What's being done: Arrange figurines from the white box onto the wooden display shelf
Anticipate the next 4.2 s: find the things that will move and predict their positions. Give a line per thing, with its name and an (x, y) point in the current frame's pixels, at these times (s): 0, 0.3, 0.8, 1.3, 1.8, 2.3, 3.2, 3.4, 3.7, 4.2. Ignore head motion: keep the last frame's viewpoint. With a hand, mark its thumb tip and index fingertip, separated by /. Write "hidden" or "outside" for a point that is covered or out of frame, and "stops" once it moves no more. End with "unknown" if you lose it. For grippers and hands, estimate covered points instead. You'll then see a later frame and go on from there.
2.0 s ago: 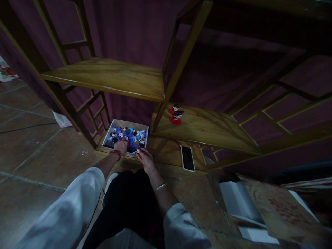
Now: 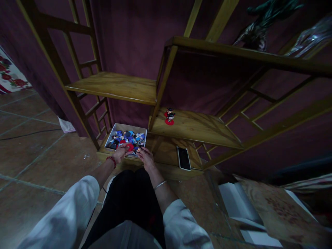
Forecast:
small red figurine with black hair: (139, 150) (139, 149) (141, 149) (143, 151) (144, 151) (149, 151) (151, 151) stops
round red figurine base: (130, 147) (131, 148) (136, 152) (139, 154) (141, 153) (144, 153) stops
left hand: (130, 147)/(131, 144) (129, 147)/(132, 145) (135, 152)/(137, 148) (138, 151)/(140, 148) (139, 152)/(139, 149) (142, 152)/(144, 149) (144, 152)/(146, 150) stops
right hand: (139, 149)/(141, 147) (139, 149)/(141, 147) (141, 151)/(143, 146) (144, 152)/(145, 147) (145, 152)/(146, 147) (148, 153)/(149, 147) (150, 154)/(150, 147) stops

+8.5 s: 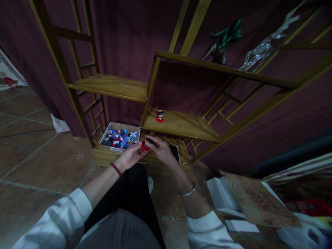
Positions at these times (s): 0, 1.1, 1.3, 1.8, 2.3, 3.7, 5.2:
small red figurine with black hair: (148, 142) (155, 139) (156, 138) (159, 138) (160, 136) (175, 124) (180, 119)
round red figurine base: (145, 147) (152, 144) (154, 144) (157, 143) (159, 140) (173, 129) (179, 124)
left hand: (142, 144)/(144, 144) (151, 141)/(153, 140) (152, 140)/(155, 139) (157, 137)/(159, 138) (159, 139)/(162, 135) (175, 129)/(176, 126) (181, 128)/(182, 123)
right hand: (148, 144)/(145, 137) (155, 145)/(156, 133) (157, 144)/(157, 134) (161, 141)/(159, 135) (162, 140)/(162, 133) (176, 127)/(175, 125) (182, 122)/(182, 121)

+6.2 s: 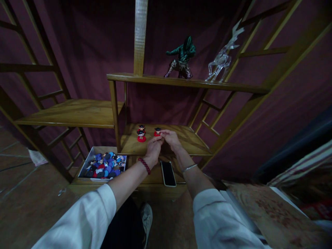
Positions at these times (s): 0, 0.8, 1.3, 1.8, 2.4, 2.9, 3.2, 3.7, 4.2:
round red figurine base: (157, 136) (153, 131) stops
left hand: (163, 143)/(164, 138) (161, 136)/(161, 132) (160, 136)/(161, 132) (160, 136)/(161, 133) (159, 137)/(160, 135) (160, 139)/(161, 138) (160, 146)/(163, 145) (139, 166)/(145, 165) (128, 174)/(128, 178)
right hand: (160, 134)/(160, 133) (158, 132)/(156, 129) (157, 131)/(155, 129) (156, 132)/(154, 130) (155, 132)/(154, 130) (158, 131)/(157, 129) (159, 134)/(159, 131) (141, 150)/(139, 147) (125, 169)/(122, 166)

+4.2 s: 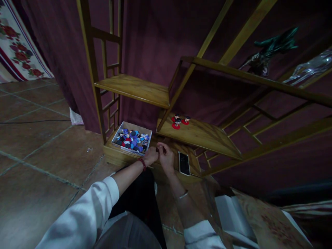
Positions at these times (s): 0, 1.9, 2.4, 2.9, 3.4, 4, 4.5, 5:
left hand: (160, 152)/(160, 155) (133, 150)/(134, 151) unknown
right hand: (161, 147)/(158, 144) (138, 150)/(138, 154) (137, 147)/(137, 152) (138, 146)/(137, 150) (140, 148)/(137, 147) stops

